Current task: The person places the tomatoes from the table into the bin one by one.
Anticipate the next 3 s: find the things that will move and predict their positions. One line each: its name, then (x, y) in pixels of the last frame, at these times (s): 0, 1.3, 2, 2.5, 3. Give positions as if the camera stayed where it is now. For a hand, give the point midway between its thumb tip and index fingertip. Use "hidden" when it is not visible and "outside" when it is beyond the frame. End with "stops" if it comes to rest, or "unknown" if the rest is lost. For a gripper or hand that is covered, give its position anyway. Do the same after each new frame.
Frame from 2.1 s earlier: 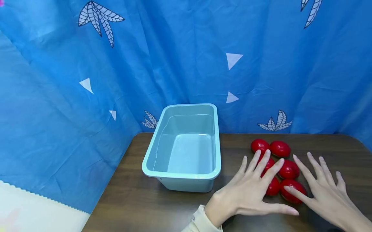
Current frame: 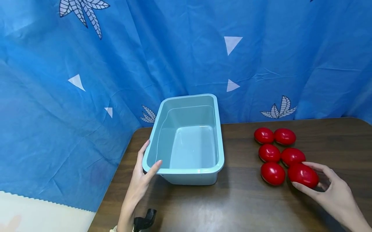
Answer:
red tomato: (303, 176) (182, 113) (183, 124) (188, 164) (188, 164)
right hand: (302, 173) (179, 111) (178, 124) (179, 123) (212, 116)

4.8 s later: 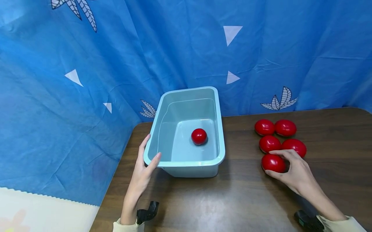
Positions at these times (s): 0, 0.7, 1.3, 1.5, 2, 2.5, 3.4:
red tomato: (273, 164) (279, 148) (225, 113) (205, 109) (183, 112) (181, 120) (179, 162)
right hand: (271, 165) (277, 146) (225, 108) (204, 103) (181, 109) (177, 119) (180, 124)

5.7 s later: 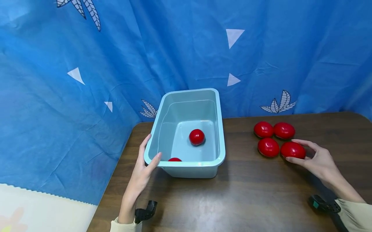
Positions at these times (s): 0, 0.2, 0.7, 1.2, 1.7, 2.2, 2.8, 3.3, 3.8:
red tomato: (293, 151) (297, 149) (279, 127) (227, 109) (189, 109) (184, 111) (186, 117) (191, 144) (191, 144)
right hand: (294, 150) (296, 146) (281, 125) (226, 106) (188, 107) (182, 110) (183, 117) (184, 118) (196, 115)

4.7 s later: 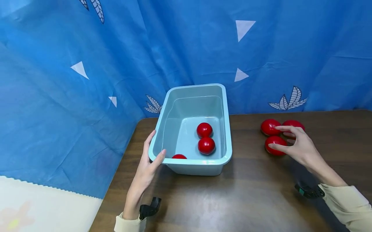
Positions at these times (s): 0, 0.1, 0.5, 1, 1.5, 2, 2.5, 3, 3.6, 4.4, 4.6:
red tomato: (276, 146) (275, 146) (276, 145) (276, 146) (272, 132) (238, 118) (203, 110) (196, 108) (190, 110) (183, 139) (183, 139)
right hand: (275, 137) (275, 140) (276, 145) (276, 146) (274, 132) (240, 116) (204, 108) (195, 105) (190, 107) (190, 110) (190, 111)

